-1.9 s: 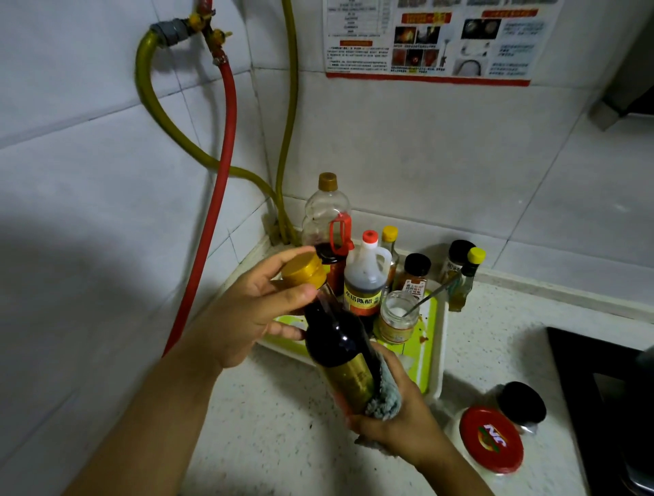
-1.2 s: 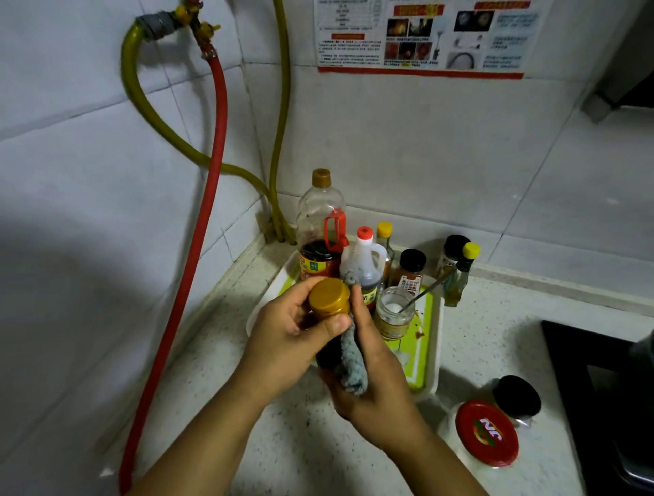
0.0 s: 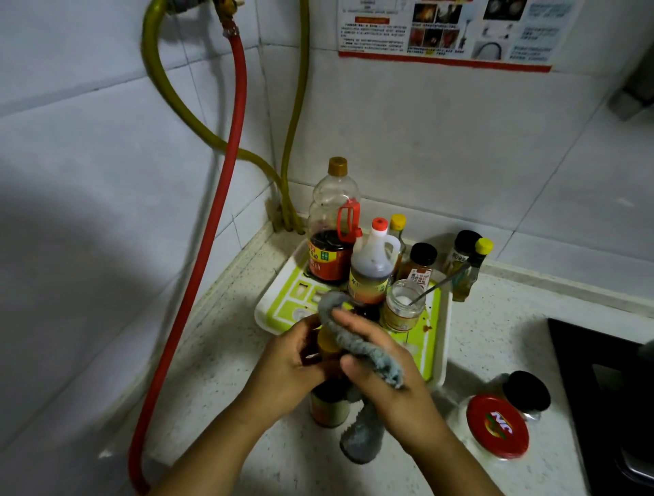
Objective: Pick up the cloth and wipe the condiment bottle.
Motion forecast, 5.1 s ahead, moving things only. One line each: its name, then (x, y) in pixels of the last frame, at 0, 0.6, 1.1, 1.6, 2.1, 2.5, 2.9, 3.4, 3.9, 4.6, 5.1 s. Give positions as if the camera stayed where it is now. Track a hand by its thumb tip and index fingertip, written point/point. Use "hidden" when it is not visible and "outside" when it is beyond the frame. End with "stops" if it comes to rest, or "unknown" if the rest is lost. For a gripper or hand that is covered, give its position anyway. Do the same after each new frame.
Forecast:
grey cleaning cloth: (368, 368) (382, 378) (379, 410) (357, 409) (339, 417) (335, 445) (375, 455) (532, 422) (591, 483) (610, 441) (445, 364)
dark sauce bottle with gold cap: (330, 384) (333, 382) (333, 381) (335, 379) (331, 376) (335, 381) (343, 382) (492, 336) (501, 351) (497, 345) (501, 342)
left hand: (353, 367)/(343, 317) (347, 341)/(352, 327) (342, 336)/(345, 332) (339, 336)/(349, 332) (345, 333)/(349, 330) (353, 341)/(350, 328) (367, 373)/(355, 346) (521, 341)/(519, 318) (537, 347)/(528, 318) (520, 342)/(502, 297) (374, 328)/(359, 294)
right hand: (341, 355)/(332, 308) (360, 370)/(352, 325) (367, 386)/(355, 361) (316, 424)/(334, 360) (320, 410)/(356, 343) (342, 420)/(352, 378) (384, 429)/(380, 406) (556, 392)/(556, 367) (599, 463)/(601, 447) (603, 407)/(610, 386) (445, 339)/(442, 316)

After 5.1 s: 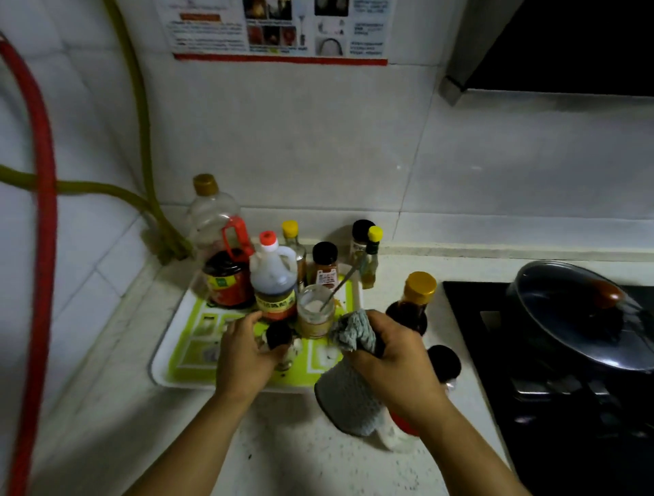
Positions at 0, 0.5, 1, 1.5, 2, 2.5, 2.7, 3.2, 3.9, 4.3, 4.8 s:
grey cleaning cloth: (349, 376) (326, 397) (306, 393) (285, 400) (311, 421) (294, 391) (283, 446) (282, 403) (293, 407) (290, 425) (291, 420)
small spice shaker with black cap: (280, 343) (279, 344) (263, 369) (265, 400) (276, 407) (254, 386) (233, 373) (231, 377) (237, 400) (254, 411) (253, 404)
left hand: (288, 347)/(266, 315) (302, 349)/(286, 330) (277, 379)/(268, 354) (294, 422)/(287, 376) (298, 430)/(289, 380) (281, 388)/(271, 356) (257, 367)/(243, 337) (254, 365)/(226, 324) (259, 380)/(248, 387) (281, 391)/(266, 397) (286, 395)/(262, 399)
right hand: (346, 349)/(337, 328) (325, 374)/(319, 353) (305, 374)/(304, 343) (274, 393)/(259, 378) (301, 381)/(292, 368) (281, 400)/(268, 346) (276, 420)/(263, 368) (282, 410)/(267, 348) (283, 423)/(274, 370) (275, 437)/(264, 396) (278, 430)/(270, 394)

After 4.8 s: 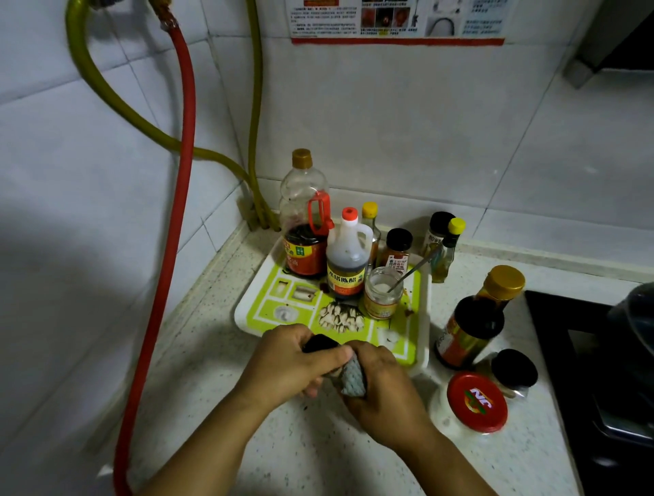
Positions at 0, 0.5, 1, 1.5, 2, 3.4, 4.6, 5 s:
grey cleaning cloth: (353, 378) (361, 375) (375, 387) (419, 406) (467, 421) (342, 353) (363, 376) (337, 343)
small spice shaker with black cap: (326, 351) (329, 347) (344, 356) (392, 368) (401, 397) (417, 398) stops
open glass jar with spoon: (382, 292) (382, 292) (382, 292) (382, 292) (382, 292) (382, 292) (363, 294) (334, 290)
left hand: (355, 352)/(331, 351) (353, 347)/(331, 345) (367, 368)/(354, 358) (418, 383)/(403, 355) (398, 403)/(418, 367) (365, 310)/(357, 278) (377, 319)/(368, 277) (350, 314)/(344, 273)
right hand: (340, 384)/(337, 352) (351, 392)/(338, 353) (366, 402)/(355, 369) (411, 413)/(411, 380) (464, 411)/(469, 408) (347, 332)/(350, 320) (369, 356)/(394, 337) (330, 335)/(371, 287)

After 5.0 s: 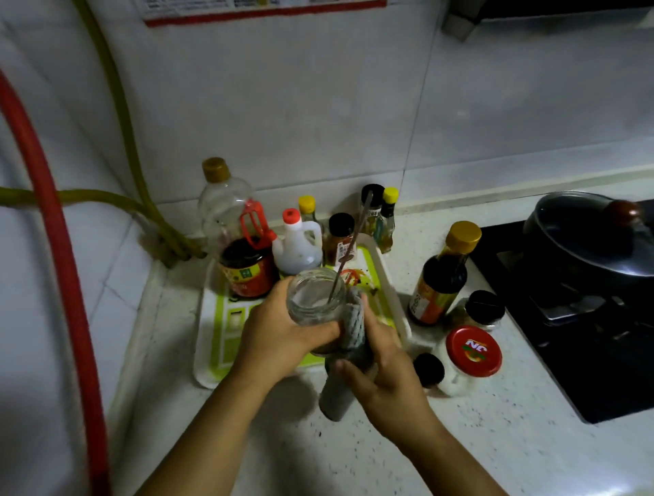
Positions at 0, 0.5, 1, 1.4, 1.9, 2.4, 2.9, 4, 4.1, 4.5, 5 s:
grey cleaning cloth: (345, 363) (336, 373) (323, 381) (345, 340) (332, 348) (358, 336) (358, 326) (357, 342) (357, 345) (359, 333) (358, 353)
open glass jar with spoon: (318, 307) (306, 311) (305, 304) (306, 321) (302, 310) (318, 311) (324, 295) (322, 313) (326, 312) (334, 296) (326, 307)
left hand: (349, 328)/(321, 285) (334, 334)/(309, 278) (342, 336)/(307, 275) (336, 361)/(316, 285) (340, 334)/(308, 278) (330, 353)/(313, 280) (359, 325)/(324, 261) (344, 344)/(331, 287) (344, 339)/(335, 286) (358, 307)/(332, 275) (341, 330)/(329, 277)
right hand: (334, 357)/(356, 289) (313, 361)/(320, 310) (349, 325)/(311, 317) (325, 350)/(337, 286) (309, 366)/(347, 301) (309, 369)/(333, 279) (309, 339)/(355, 267) (314, 364)/(343, 281) (315, 358)/(346, 281) (311, 342)/(361, 268) (316, 354)/(340, 279)

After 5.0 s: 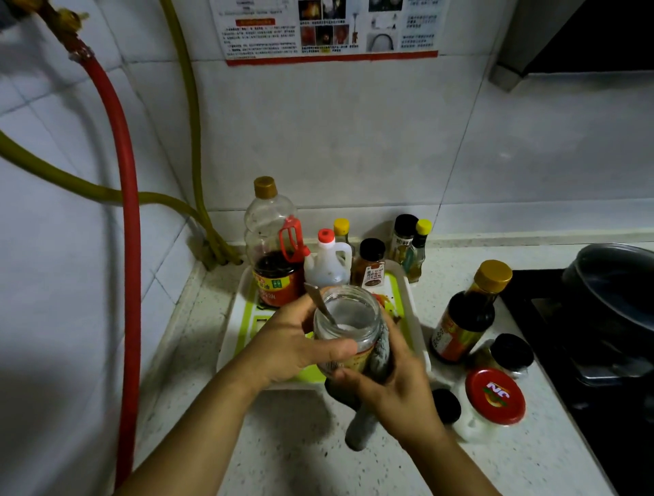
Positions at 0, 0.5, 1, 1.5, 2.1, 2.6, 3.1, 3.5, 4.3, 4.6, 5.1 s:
grey cleaning cloth: (374, 373) (368, 360) (401, 446) (495, 472) (504, 472) (452, 380) (394, 317) (385, 330) (386, 330) (378, 333) (360, 291)
open glass jar with spoon: (347, 325) (337, 306) (348, 350) (389, 424) (395, 442) stops
plastic vinegar jug with red cap: (327, 262) (327, 262) (327, 262) (327, 262) (327, 262) (327, 262) (327, 262) (333, 264) (330, 275) (328, 278) (345, 262)
left hand: (360, 348)/(355, 296) (361, 320)/(345, 280) (372, 368)/(350, 322) (411, 461)/(388, 397) (412, 483)/(397, 412) (369, 393)/(378, 346) (335, 314)/(336, 277) (331, 260)/(317, 246) (337, 252)/(317, 252) (335, 258)/(328, 260) (350, 261)/(353, 251)
right hand: (333, 368)/(365, 300) (347, 356)/(370, 310) (393, 410)/(377, 393) (497, 445)/(484, 419) (504, 433)/(498, 416) (440, 323)/(442, 312) (392, 319)/(396, 274) (386, 302)/(381, 286) (386, 308)/(382, 293) (380, 308)/(382, 290) (360, 281)/(359, 251)

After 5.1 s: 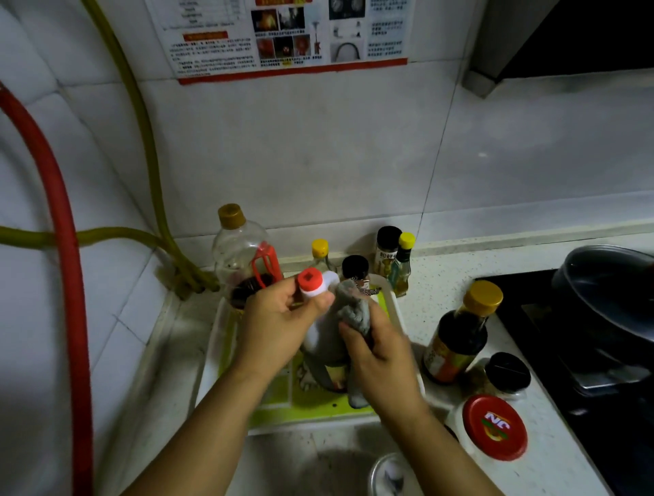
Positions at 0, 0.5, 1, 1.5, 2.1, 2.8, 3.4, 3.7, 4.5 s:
grey cleaning cloth: (340, 332) (358, 366) (329, 360) (354, 380) (312, 384) outside outside outside outside
plastic vinegar jug with red cap: (320, 307) (315, 332) (311, 328) (321, 330) (298, 358) (263, 448) outside outside outside
left hand: (328, 296)/(330, 286) (316, 291)/(311, 293) (324, 314)/(330, 305) (316, 289)/(312, 296) (303, 325)/(295, 324) (261, 425)/(250, 418) outside/(221, 482) outside/(239, 439) outside/(199, 473)
right hand: (340, 321)/(336, 287) (346, 372)/(351, 318) (322, 386)/(336, 311) (333, 385)/(367, 319) (298, 401)/(319, 326) outside/(285, 391) outside/(280, 456) outside/(267, 482) outside/(273, 463)

